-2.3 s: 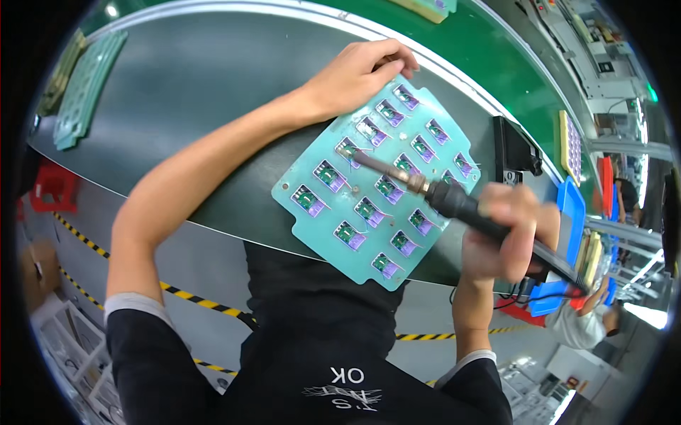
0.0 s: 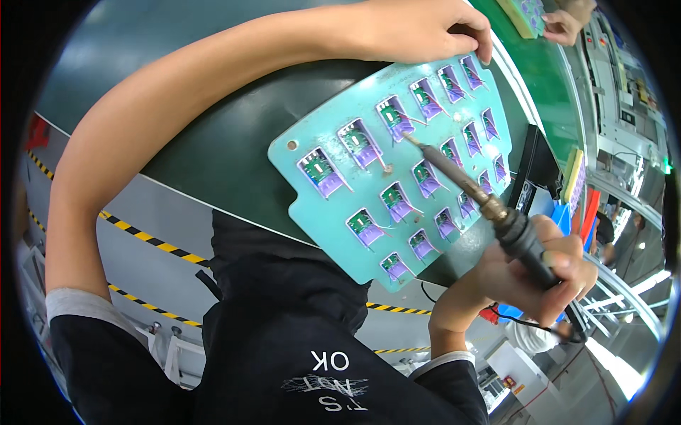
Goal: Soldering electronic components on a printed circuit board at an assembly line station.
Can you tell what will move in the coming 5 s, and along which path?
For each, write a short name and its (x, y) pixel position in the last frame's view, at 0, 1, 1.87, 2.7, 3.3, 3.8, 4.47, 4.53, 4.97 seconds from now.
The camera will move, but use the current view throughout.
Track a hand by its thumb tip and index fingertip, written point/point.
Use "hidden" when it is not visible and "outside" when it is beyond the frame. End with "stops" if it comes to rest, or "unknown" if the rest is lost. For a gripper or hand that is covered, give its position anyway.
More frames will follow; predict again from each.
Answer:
teal circuit board fixture tray: (410, 165) (404, 162) (404, 168) (418, 162) (429, 156) (415, 158) stops
black soldering iron: (513, 231) (532, 227) (528, 195) (502, 165) (517, 169) (542, 177) (533, 147) (529, 141) (521, 140)
left hand: (473, 42)/(481, 50) (474, 47)/(490, 55) (471, 66)/(484, 76) unknown
right hand: (568, 298)/(547, 261) (585, 282)/(564, 251) (577, 249)/(554, 222) (546, 204)/(530, 187) (564, 209)/(544, 190) (589, 217)/(565, 198) (574, 178)/(555, 165) (570, 173)/(553, 162) (554, 162)/(544, 159)

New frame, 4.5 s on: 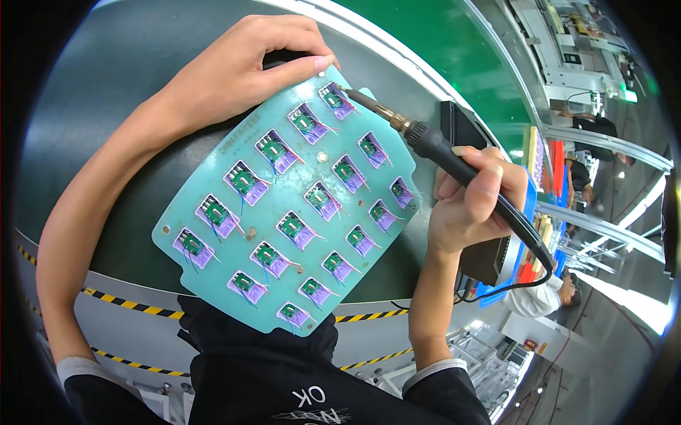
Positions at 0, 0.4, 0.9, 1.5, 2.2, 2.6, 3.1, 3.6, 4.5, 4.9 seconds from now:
teal circuit board fixture tray: (294, 200) (295, 202) (292, 201) (293, 194) (296, 218) (280, 214) (286, 214) (280, 224) (285, 206) (279, 210)
black soldering iron: (429, 142) (418, 143) (425, 143) (477, 144) (487, 196) (489, 207) (455, 223) (423, 211) (449, 212) (508, 225)
left hand: (322, 63)/(321, 68) (324, 63)/(321, 67) (319, 63)/(320, 68) (319, 62)/(319, 69) (273, 85)/(298, 87) (316, 64)/(319, 64) (308, 64)/(318, 61) (303, 77)/(323, 71) (324, 59)/(324, 57) (291, 66)/(299, 67)
right hand: (497, 170)/(474, 158) (472, 160)/(460, 157) (487, 162)/(467, 157) (543, 177)/(510, 163) (542, 217)/(514, 210) (544, 229)/(517, 220) (514, 240)/(491, 231) (479, 220)/(465, 220) (506, 222)/(489, 222) (554, 248)/(531, 239)

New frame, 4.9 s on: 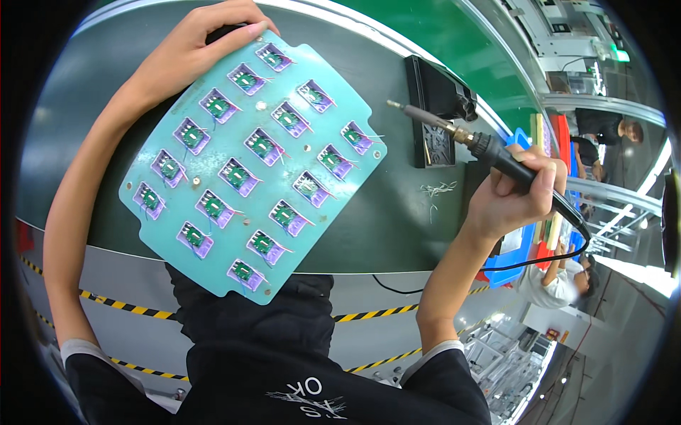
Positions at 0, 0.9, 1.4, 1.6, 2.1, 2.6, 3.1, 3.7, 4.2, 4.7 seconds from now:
teal circuit board fixture tray: (245, 161) (243, 163) (240, 164) (230, 165) (222, 151) (227, 156) (232, 160) (236, 161) (241, 162) (247, 166)
black soldering iron: (490, 150) (479, 162) (484, 158) (480, 153) (453, 145) (408, 132) (445, 132) (473, 145) (473, 138) (493, 139)
left hand: (244, 33)/(253, 36) (246, 30)/(257, 32) (252, 25)/(258, 29) (235, 29)/(253, 27) (231, 32)/(248, 23) unknown
right hand: (549, 165)/(521, 162) (535, 174)/(507, 172) (539, 170)/(517, 170) (534, 163)/(513, 164) (529, 164)/(495, 158) (490, 138)/(458, 139) (530, 152)/(488, 144) (555, 176)/(512, 161) (556, 168)/(509, 155) (564, 165)/(524, 151)

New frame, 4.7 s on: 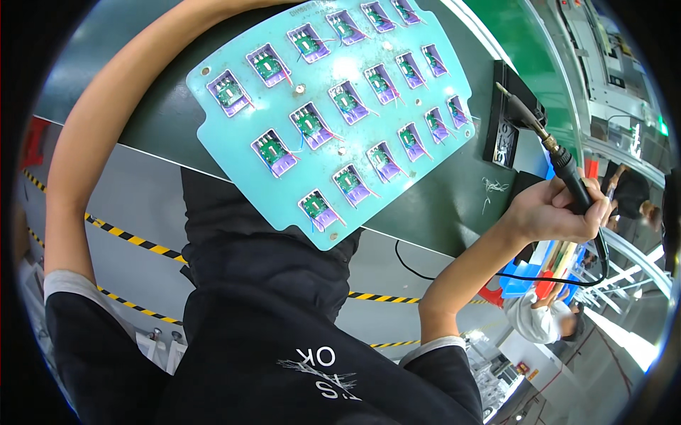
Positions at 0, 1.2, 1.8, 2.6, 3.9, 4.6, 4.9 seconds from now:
teal circuit board fixture tray: (340, 110) (346, 104) (331, 92) (333, 93) (320, 97) stops
black soldering iron: (564, 165) (558, 172) (550, 169) (543, 169) (572, 199) (556, 164) (540, 152)
right hand: (609, 205)/(585, 183) (603, 215)/(577, 200) (604, 213)/(576, 194) (597, 209)/(572, 191) (600, 236)/(584, 227) (580, 177)/(564, 172) (554, 142)/(542, 147)

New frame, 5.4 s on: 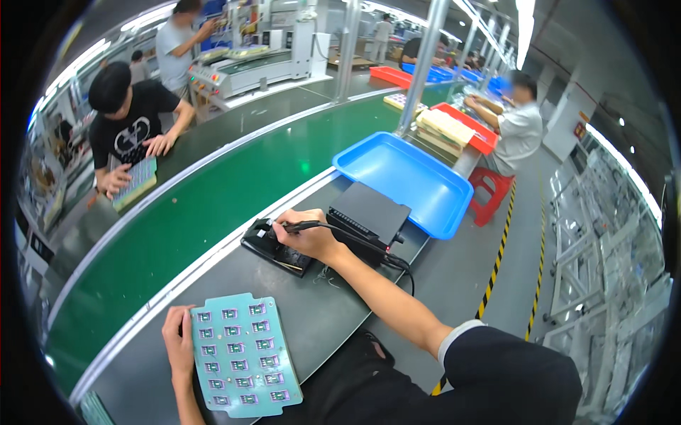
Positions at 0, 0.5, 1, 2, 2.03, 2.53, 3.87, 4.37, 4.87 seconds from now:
left hand: (186, 314)/(191, 314) (186, 311)/(192, 311) (185, 312)/(190, 311) (192, 310)/(195, 307) (192, 311)/(195, 307) (137, 342)/(151, 334) (250, 410)/(215, 401) stops
right hand: (277, 223)/(283, 225) (274, 227)/(284, 228) (272, 228)/(282, 228) (214, 269)/(230, 279) (214, 268)/(229, 279) (220, 277)/(230, 286) unknown

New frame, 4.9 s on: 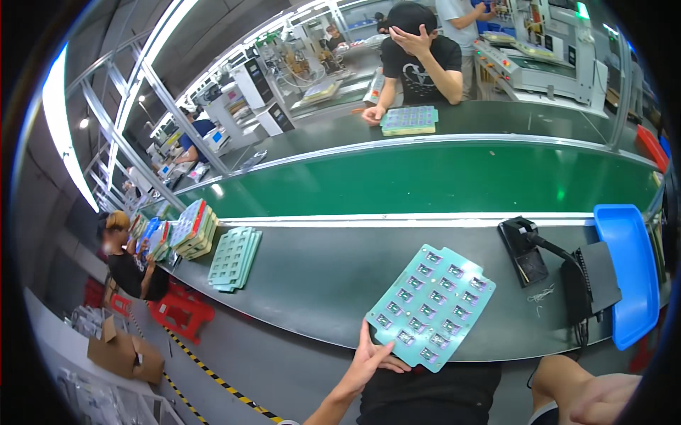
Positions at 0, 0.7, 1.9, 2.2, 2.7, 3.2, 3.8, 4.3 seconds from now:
teal circuit board fixture tray: (431, 307) (420, 307) (419, 310) (418, 312) (424, 309) (426, 314) (422, 316) (419, 318)

